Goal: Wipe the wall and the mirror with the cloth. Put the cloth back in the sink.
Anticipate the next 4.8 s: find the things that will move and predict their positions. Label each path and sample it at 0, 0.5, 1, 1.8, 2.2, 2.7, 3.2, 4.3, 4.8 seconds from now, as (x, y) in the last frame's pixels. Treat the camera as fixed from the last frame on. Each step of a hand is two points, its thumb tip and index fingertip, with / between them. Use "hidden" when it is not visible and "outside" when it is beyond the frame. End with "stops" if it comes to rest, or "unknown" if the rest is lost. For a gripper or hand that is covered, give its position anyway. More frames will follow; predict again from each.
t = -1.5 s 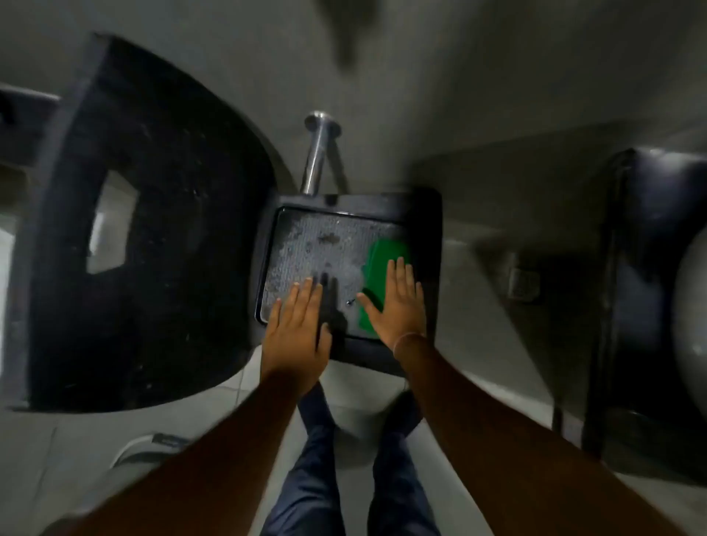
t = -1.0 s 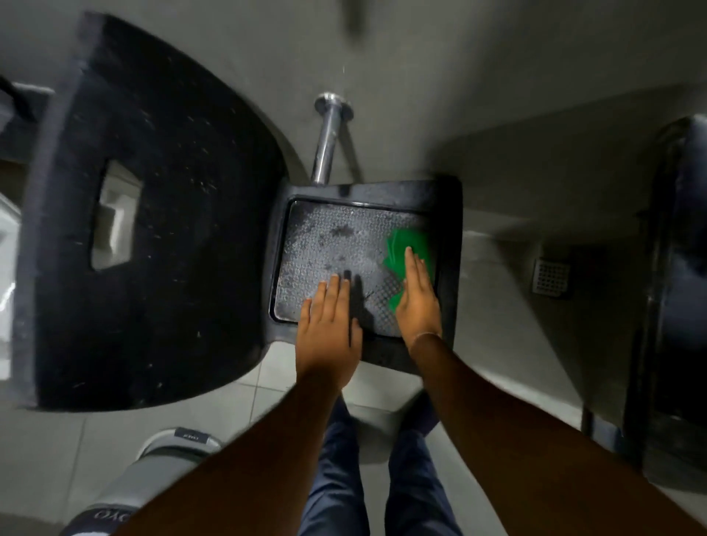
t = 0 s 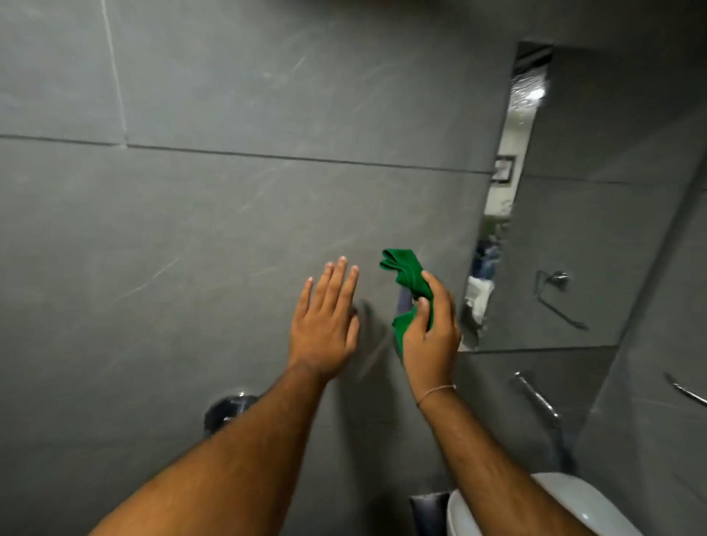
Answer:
green cloth: (407, 285) (486, 276) (481, 305) (531, 54) (649, 79) (646, 252) (620, 327) (439, 122) (321, 502)
left hand: (356, 315)/(353, 264) (468, 204)/(474, 160) (467, 205)/(477, 163) (467, 205)/(472, 163) (467, 205)/(472, 164) (464, 207)/(472, 164) (464, 208)/(471, 165) (364, 195)/(357, 141) outside
right hand: (430, 300)/(432, 276) (480, 301)/(492, 280) (473, 316)/(478, 306) (520, 82)/(538, 55) (653, 95)/(677, 78) (639, 256)/(662, 255) (613, 333)/(622, 337) (441, 152)/(451, 129) outside/(330, 506)

